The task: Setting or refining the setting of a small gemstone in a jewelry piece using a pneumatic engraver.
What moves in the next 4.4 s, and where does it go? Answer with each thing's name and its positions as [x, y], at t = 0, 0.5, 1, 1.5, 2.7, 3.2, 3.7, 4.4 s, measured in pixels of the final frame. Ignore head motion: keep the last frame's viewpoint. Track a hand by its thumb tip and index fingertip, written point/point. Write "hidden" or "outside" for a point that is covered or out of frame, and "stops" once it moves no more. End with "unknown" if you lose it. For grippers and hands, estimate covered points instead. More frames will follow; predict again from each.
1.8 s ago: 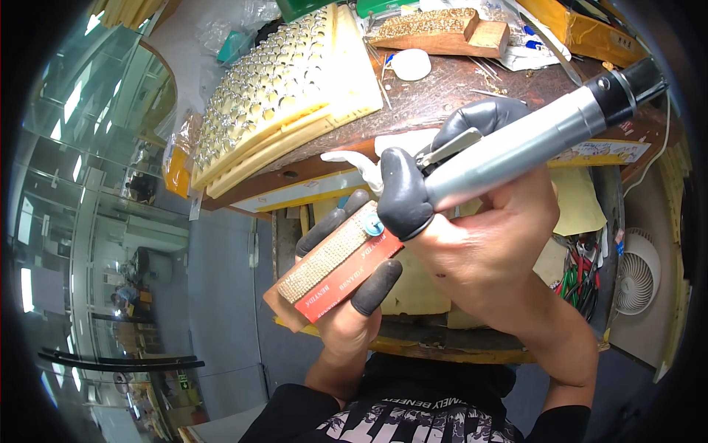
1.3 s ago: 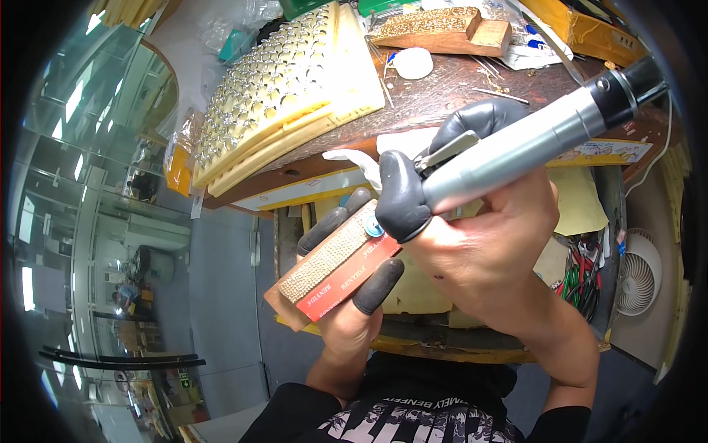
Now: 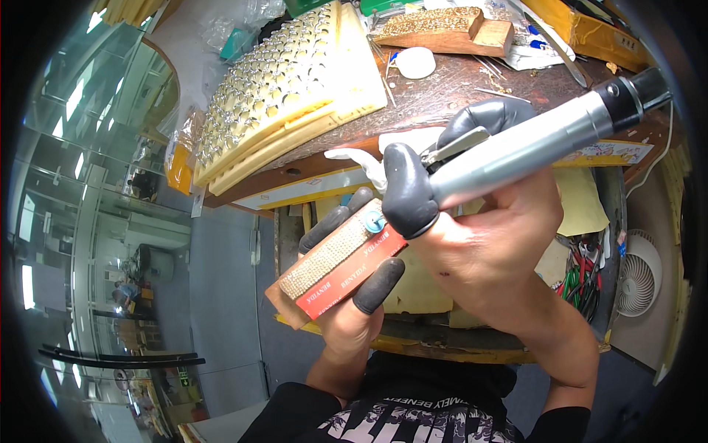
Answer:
right hand: [391, 187]/[435, 137] [392, 192]/[432, 141] [392, 193]/[439, 138] [392, 192]/[433, 144] [388, 192]/[436, 139] [388, 193]/[437, 136] [387, 190]/[434, 140] [436, 187]/[435, 128]

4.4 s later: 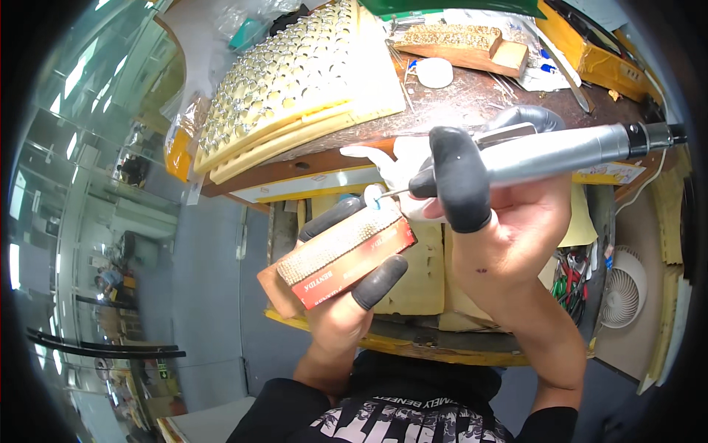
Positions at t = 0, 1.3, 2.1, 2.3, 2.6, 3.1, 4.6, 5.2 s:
silver rotary handpiece with blue wheel: [548, 154] [539, 204] [532, 202] [533, 201] [535, 200] [535, 202] [535, 199] [548, 184]
wooden block with gold chains and red tape: [337, 257] hidden hidden [344, 259] [344, 260] [346, 259] stops
right hand: [462, 189]/[454, 137] [428, 183]/[462, 166] [420, 179]/[457, 164] [421, 184]/[453, 166] [421, 184]/[447, 168] [424, 187]/[443, 182] [421, 189]/[450, 170] [438, 186]/[457, 163]

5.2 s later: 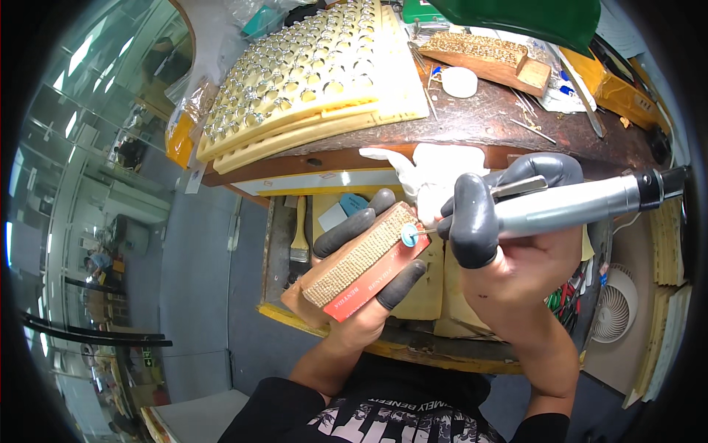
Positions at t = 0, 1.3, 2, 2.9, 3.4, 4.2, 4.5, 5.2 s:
silver rotary handpiece with blue wheel: [564, 206] [560, 200] [550, 222] [562, 211] [550, 208] [574, 193] [567, 190] [565, 190]
left hand: [414, 276]/[362, 213] [416, 273]/[363, 210] [408, 267]/[366, 213] [416, 270]/[374, 214] [420, 276]/[385, 220] [418, 266]/[369, 207] [422, 268]/[369, 216] [418, 273]/[372, 220]
right hand: [459, 198]/[480, 177] [451, 194]/[492, 161] [451, 227]/[463, 200] [463, 223]/[490, 181] [454, 222]/[480, 177] [484, 184]/[500, 173] [473, 206]/[498, 167] [469, 196]/[495, 174]

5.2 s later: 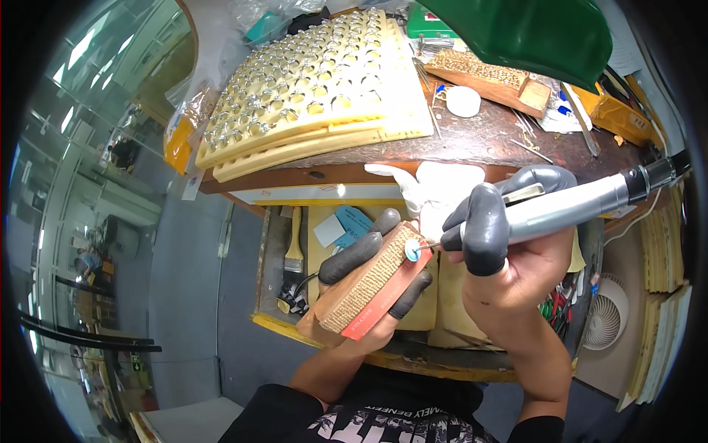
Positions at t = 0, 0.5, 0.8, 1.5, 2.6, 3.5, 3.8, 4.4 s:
silver rotary handpiece with blue wheel: [562, 209] [565, 206] [614, 218] [607, 345] hidden hidden hidden hidden
wooden block with gold chains and red tape: [368, 285] [368, 282] [362, 277] [359, 289] [366, 295] [376, 312] [377, 314] [372, 295]
metal tweezers: [467, 339] [467, 339] [467, 339] [467, 339] [483, 307] [418, 289] [417, 291] [447, 314]
left hand: [417, 285]/[376, 234] [419, 282]/[372, 232] [418, 289]/[374, 224] [388, 303]/[366, 237] [400, 317]/[388, 258] [410, 330]/[423, 296] [406, 332]/[417, 295] [387, 329]/[409, 277]
right hand: [472, 214]/[497, 193] [481, 202]/[497, 192] [582, 181]/[555, 178] [604, 361]/[608, 346] [494, 313]/[494, 311] [443, 312]/[455, 304] [440, 311]/[452, 306] [475, 319]/[479, 301]

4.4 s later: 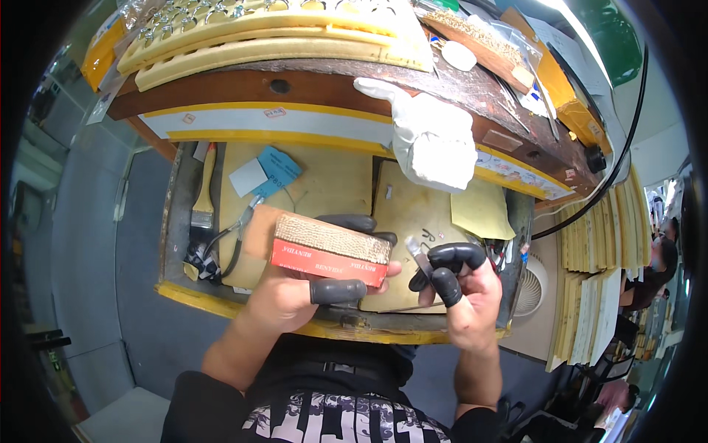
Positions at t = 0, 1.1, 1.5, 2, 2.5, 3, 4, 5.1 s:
wooden block with gold chains and red tape: [321, 248] [343, 271] [343, 272] [345, 271] [346, 271] [348, 271] [348, 273] [348, 277]
metal tweezers: [425, 266] [392, 323] [388, 323] [387, 318] [386, 315] [387, 311] [382, 305] [382, 289]
left hand: [345, 288]/[362, 227] [355, 336]/[382, 311] [350, 340]/[383, 308] [356, 338]/[382, 313] stops
right hand: [434, 275]/[436, 256] [442, 307]/[424, 297] [439, 308]/[443, 301] [434, 304]/[436, 296] [437, 300]/[433, 291] [439, 298]/[431, 288] [430, 293]/[422, 282] [412, 283]/[412, 267]

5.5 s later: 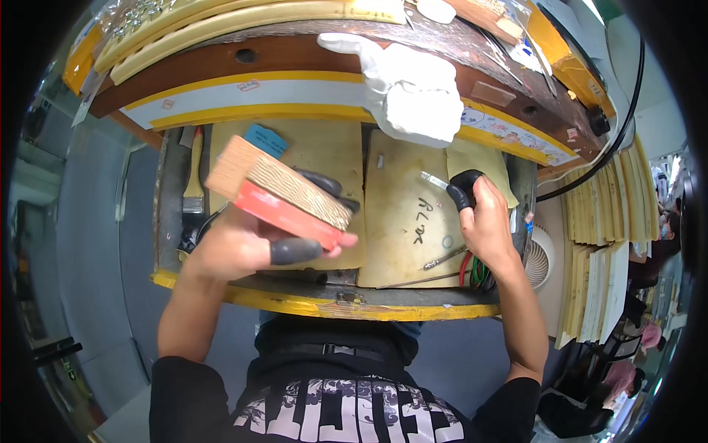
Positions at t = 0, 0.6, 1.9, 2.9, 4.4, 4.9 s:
silver rotary handpiece with blue wheel: hidden [545, 191] [528, 359] hidden [535, 137] [533, 126]
wooden block with gold chains and red tape: [281, 196] [246, 162] [246, 124] [266, 153] [287, 185] [288, 182]
metal tweezers: [445, 186] [444, 219] [444, 219] [444, 219] hidden hidden
left hand: [315, 251]/[324, 193] [289, 185]/[282, 107] [236, 158]/[266, 96] [294, 164]/[299, 98] [346, 191]/[291, 122] [354, 182]/[279, 117]
right hand: [463, 199]/[461, 190] [543, 193]/[540, 187] [514, 362]/[515, 364] [599, 199]/[586, 168] [415, 114]/[415, 98] [419, 119]/[454, 76]

